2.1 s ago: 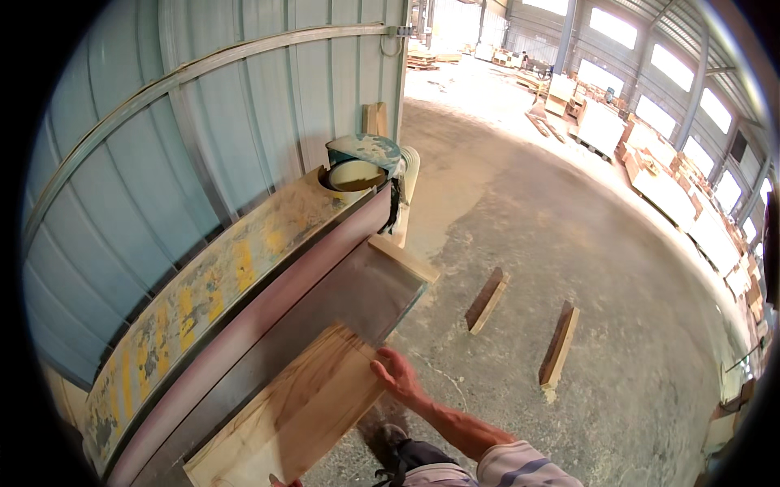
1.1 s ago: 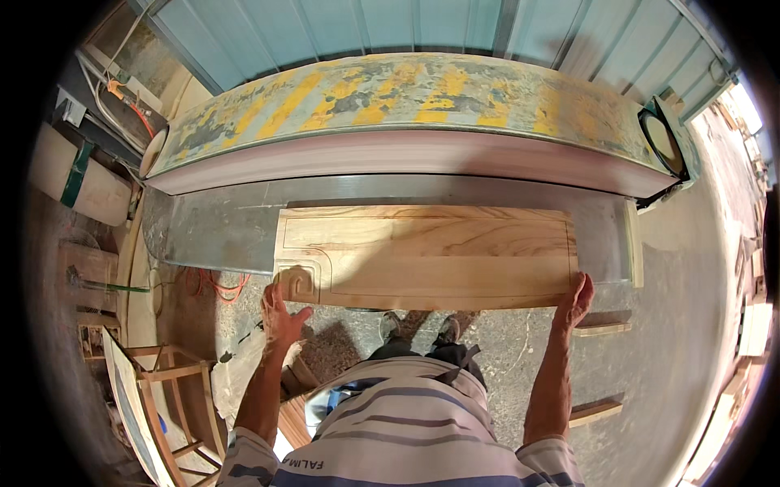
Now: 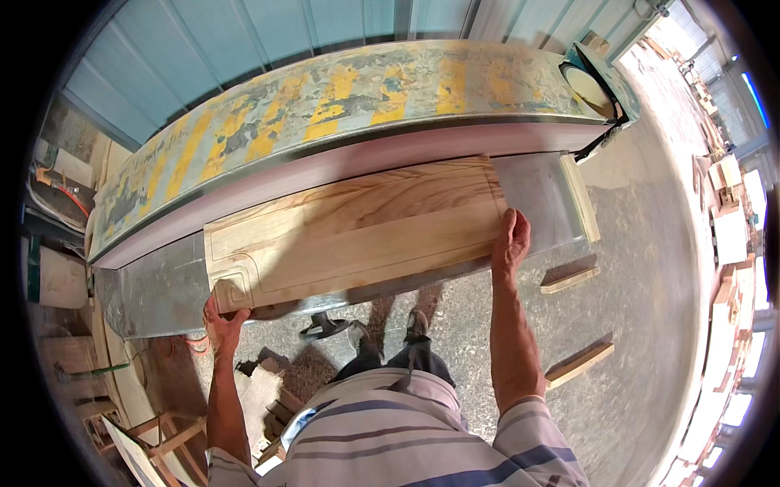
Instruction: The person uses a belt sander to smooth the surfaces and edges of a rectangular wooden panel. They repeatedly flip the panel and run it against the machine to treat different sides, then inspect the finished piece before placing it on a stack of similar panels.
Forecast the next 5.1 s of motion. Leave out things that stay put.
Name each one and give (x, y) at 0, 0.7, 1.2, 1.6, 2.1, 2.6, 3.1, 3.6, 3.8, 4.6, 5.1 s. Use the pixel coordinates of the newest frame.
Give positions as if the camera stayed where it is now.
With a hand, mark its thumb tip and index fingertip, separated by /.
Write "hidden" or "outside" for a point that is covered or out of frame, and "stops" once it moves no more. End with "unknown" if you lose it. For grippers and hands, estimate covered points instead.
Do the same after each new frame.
rectangular wooden panel: (360, 235) (360, 233) (359, 233) (364, 226) (360, 229) (367, 226) (362, 232) (330, 241) (330, 281) (353, 248) (336, 250)
left hand: (245, 314)/(213, 295) (269, 314)/(229, 296) (243, 316)/(209, 295) (239, 318)/(212, 295) (233, 318)/(208, 294) (241, 317)/(214, 295) (258, 312)/(223, 289) (227, 323)/(199, 299) (207, 340)/(203, 337) (173, 291)/(183, 280) (180, 294)/(190, 282)
right hand: (511, 212)/(515, 211) (530, 204)/(532, 205) (502, 213)/(508, 211) (504, 211)/(512, 213) (494, 213)/(507, 216) (504, 211)/(512, 214) (537, 212)/(536, 211) (488, 221)/(487, 215) (477, 255)/(486, 249) (549, 218)/(529, 204) (559, 229)/(545, 212)

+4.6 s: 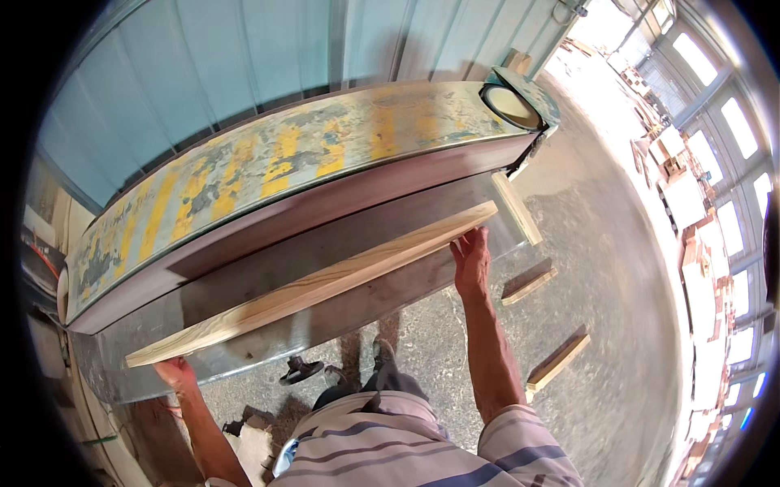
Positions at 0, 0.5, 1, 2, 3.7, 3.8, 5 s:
rectangular wooden panel: (314, 289) (300, 293) (290, 297) (320, 289) (346, 284) (344, 282) (320, 275)
left hand: (152, 351)/(160, 339) (160, 353)/(167, 341) (165, 348)/(172, 335) (142, 354)/(141, 350) (220, 369)/(215, 369) (220, 367)/(214, 368) (209, 352)/(201, 355)
right hand: (486, 230)/(467, 222) (498, 238)/(483, 226) (509, 194)/(501, 186) (492, 206)/(485, 198) (483, 242)/(484, 240) (482, 241)/(483, 238) (463, 227)/(462, 227)

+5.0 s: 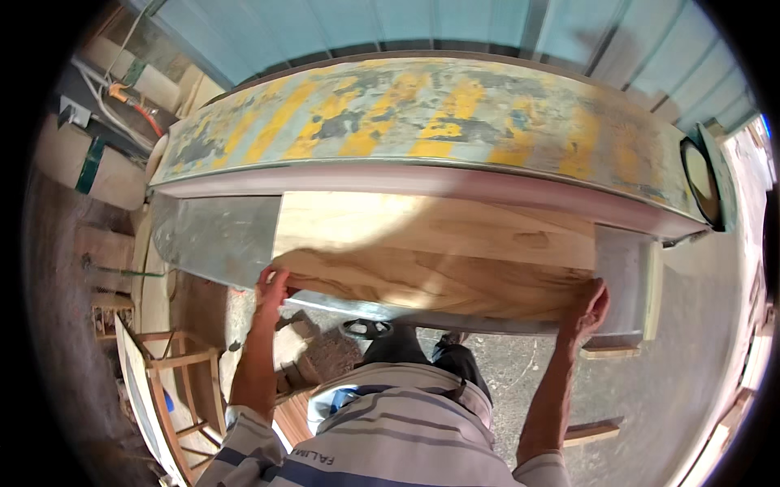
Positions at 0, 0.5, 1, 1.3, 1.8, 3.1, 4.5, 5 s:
rectangular wooden panel: (439, 254) (455, 257) (446, 253) (444, 254) (461, 259) (431, 255) (447, 278) (428, 281)
left hand: (287, 269)/(278, 266) (287, 270)/(280, 268) (300, 273)/(292, 270) (303, 275)/(294, 272) (294, 273)/(286, 271) (277, 267)/(275, 268) (233, 244)/(243, 242) (239, 253)/(251, 245)
right hand: (601, 283)/(599, 281) (607, 283)/(605, 283) (621, 283)/(614, 282) (623, 282)/(616, 281) (618, 284)/(611, 283) (602, 283)/(593, 281) (634, 312)/(622, 290) (646, 300)/(638, 281)

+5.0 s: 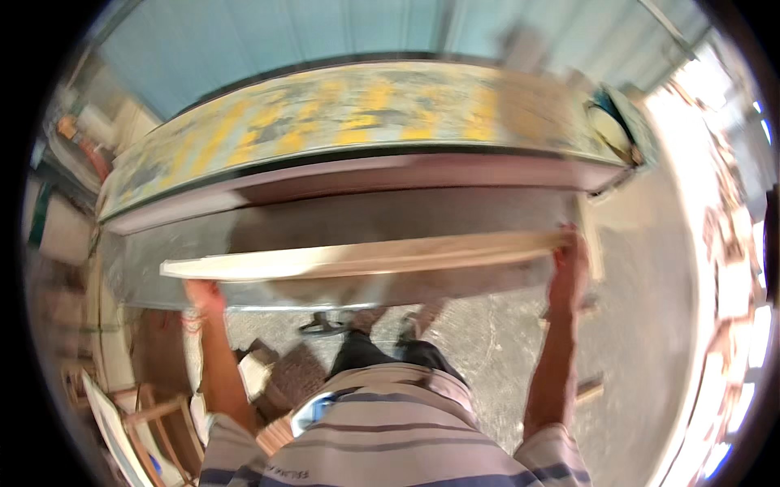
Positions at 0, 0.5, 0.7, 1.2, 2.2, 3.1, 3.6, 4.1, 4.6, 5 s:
rectangular wooden panel: (372, 259) (347, 262) (343, 261) (352, 264) (331, 305) (397, 250) (392, 239) (388, 270) (391, 264) (397, 241)
left hand: (189, 269)/(199, 261) (158, 281)/(180, 257) (159, 273)/(177, 254) (166, 274)/(175, 261) (172, 321)/(181, 297) (162, 273)/(165, 262) (188, 272)/(186, 259) (225, 272)/(223, 265) (230, 309)/(227, 314) (236, 288)/(233, 289)
right hand: (581, 239)/(570, 228) (601, 238)/(582, 227) (593, 234)/(580, 227) (600, 247)/(581, 236) (603, 282)/(579, 263) (576, 247)/(554, 226) (529, 253)/(530, 239) (520, 259)/(521, 258) (530, 273)/(540, 266) (537, 248)/(540, 246)

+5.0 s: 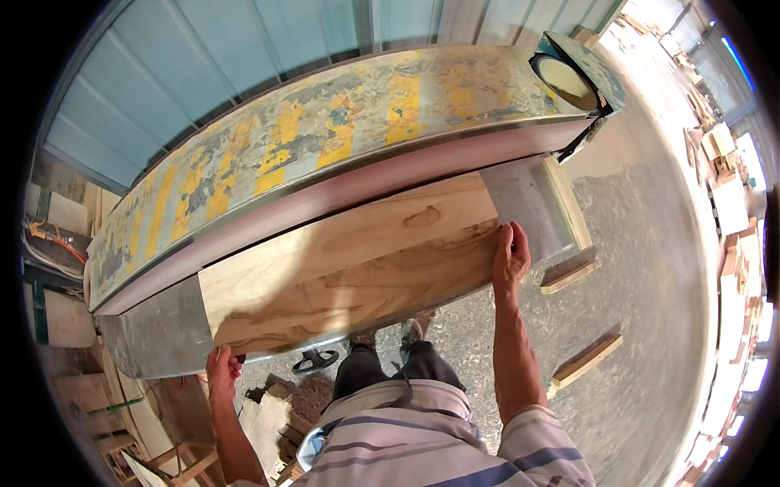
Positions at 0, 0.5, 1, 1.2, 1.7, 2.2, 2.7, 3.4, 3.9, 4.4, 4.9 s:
rectangular wooden panel: (356, 264) (332, 267) (339, 263) (361, 257) (317, 314) (318, 314) (299, 345) (479, 342) (552, 341) (548, 369) (546, 379)
left hand: (226, 347)/(225, 347) (206, 345)/(206, 346) (208, 343)/(208, 344) (223, 341)/(223, 340) (196, 384)/(203, 387) (237, 379)/(241, 361) (213, 406)/(205, 388) (343, 326)/(364, 292) (535, 346)/(532, 326) (509, 323)/(511, 319) (495, 299)/(487, 297)
right hand: (508, 230)/(512, 224) (475, 234)/(484, 233) (483, 231)/(489, 230) (513, 221)/(512, 221) (444, 287)/(455, 277) (427, 294)/(441, 273) (456, 315)/(448, 311) (574, 414)/(557, 395) (590, 452)/(581, 432) (579, 439)/(570, 431) (580, 431)/(566, 424)

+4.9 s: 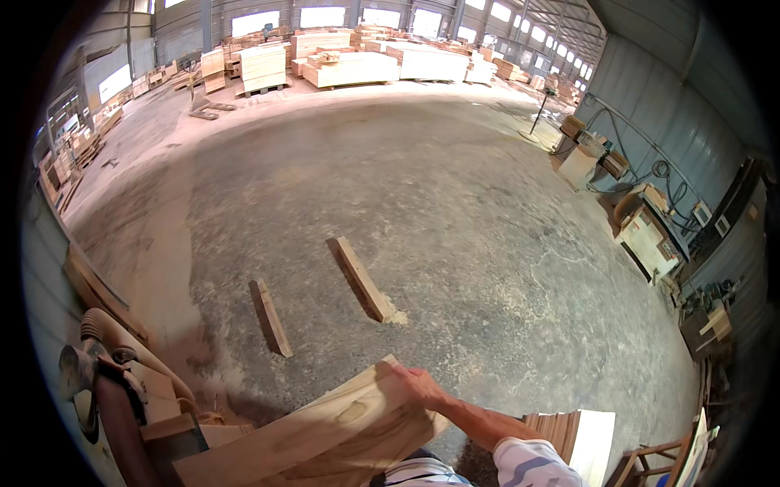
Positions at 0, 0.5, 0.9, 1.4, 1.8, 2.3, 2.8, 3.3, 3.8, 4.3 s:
rectangular wooden panel: (323, 441) (281, 466) (267, 453) (261, 448) (257, 451) (249, 458) (247, 458) (249, 457) (252, 460) (257, 452)
left hand: outside outside outside/(241, 480) (245, 475)/(252, 474) (241, 477)/(247, 475) (233, 479)/(240, 477) (231, 479)/(239, 478) (233, 478)/(242, 477) (234, 482)/(242, 480) (227, 486)/(234, 478)
right hand: (393, 370)/(389, 379) (396, 367)/(386, 373) (375, 357)/(368, 362) (360, 367)/(355, 372) (359, 371)/(353, 375) (348, 375)/(344, 381) (345, 376)/(344, 382) (346, 376)/(344, 381) (349, 377)/(347, 381) (336, 391)/(340, 400)

